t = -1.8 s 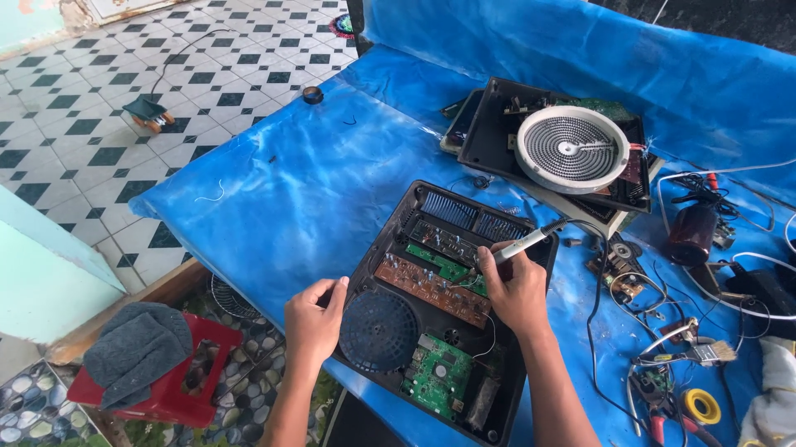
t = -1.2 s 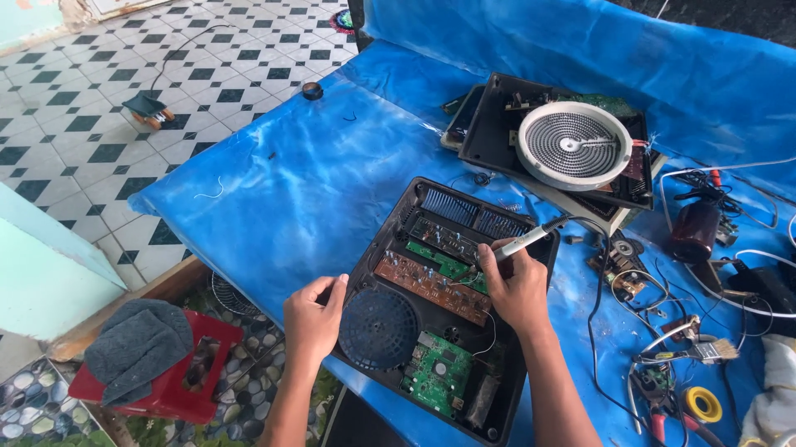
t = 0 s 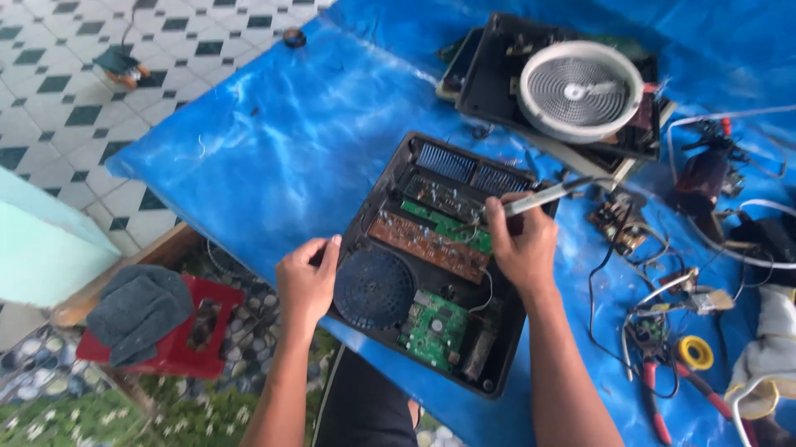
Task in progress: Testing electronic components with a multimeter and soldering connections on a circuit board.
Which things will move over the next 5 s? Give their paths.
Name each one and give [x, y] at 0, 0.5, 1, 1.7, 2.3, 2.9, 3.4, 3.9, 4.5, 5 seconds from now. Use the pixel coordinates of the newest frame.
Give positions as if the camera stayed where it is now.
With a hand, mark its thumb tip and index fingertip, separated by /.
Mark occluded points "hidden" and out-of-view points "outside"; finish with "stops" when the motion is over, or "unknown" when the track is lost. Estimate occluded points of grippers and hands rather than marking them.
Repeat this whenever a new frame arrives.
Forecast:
white soldering iron with black cord: [524, 204] [568, 203] [532, 216] [518, 222] stops
right hand: [491, 201]/[495, 206] [526, 201]/[534, 211] [496, 223]/[503, 232] [487, 230]/[496, 235] [482, 234]/[488, 232] stops

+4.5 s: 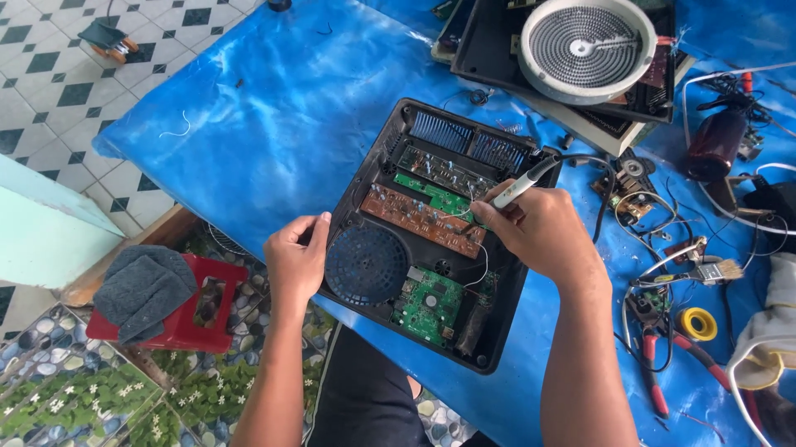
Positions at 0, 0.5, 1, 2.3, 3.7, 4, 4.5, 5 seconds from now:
white soldering iron with black cord: [511, 194] [512, 194] [510, 192] [510, 194] [571, 181] [565, 177] [550, 179] [548, 181]
right hand: [478, 210]/[483, 205] [476, 210]/[483, 205] [479, 213]/[485, 206] [475, 211]/[480, 207] [533, 184]/[541, 190] [528, 178]/[537, 184] [517, 184]/[525, 188] [515, 189]/[523, 187]

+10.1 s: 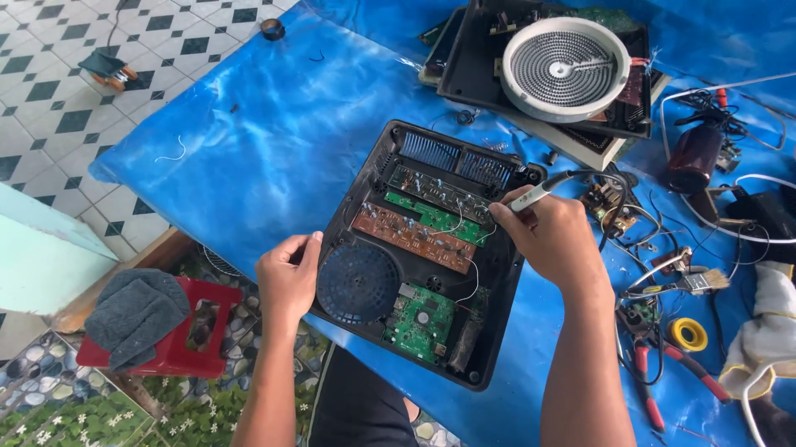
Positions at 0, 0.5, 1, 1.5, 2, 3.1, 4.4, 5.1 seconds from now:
white soldering iron with black cord: [527, 199] [527, 199] [529, 199] [528, 198] [537, 196] [526, 194] [524, 194] [547, 193]
right hand: [495, 210]/[498, 205] [496, 210]/[499, 206] [496, 210]/[498, 206] [496, 210]/[499, 207] [504, 201]/[508, 200] [502, 200]/[503, 202] [502, 200]/[501, 199] [510, 196]/[511, 198]

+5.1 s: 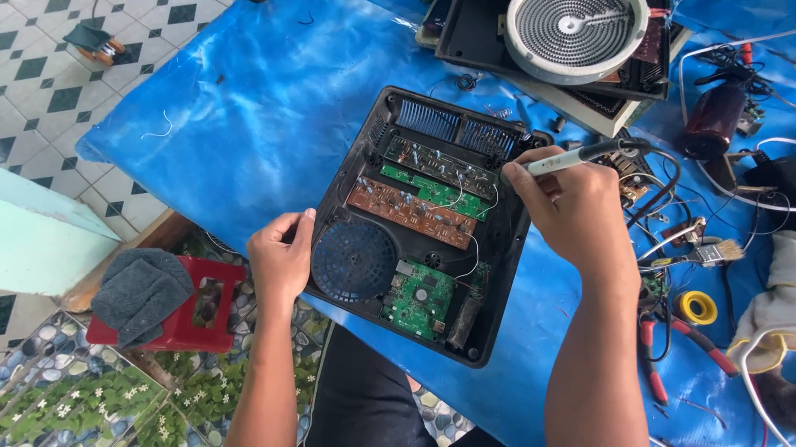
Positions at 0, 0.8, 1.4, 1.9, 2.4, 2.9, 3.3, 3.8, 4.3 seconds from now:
white soldering iron with black cord: [552, 164] [517, 186] [511, 187] [507, 187] [506, 187] [505, 185] [488, 190] stops
right hand: [511, 167]/[513, 170] [486, 205]/[491, 202] [477, 204]/[482, 200] [475, 204]/[478, 198] [474, 206]/[475, 198] [471, 198]/[471, 191] [457, 204]/[454, 195] stops

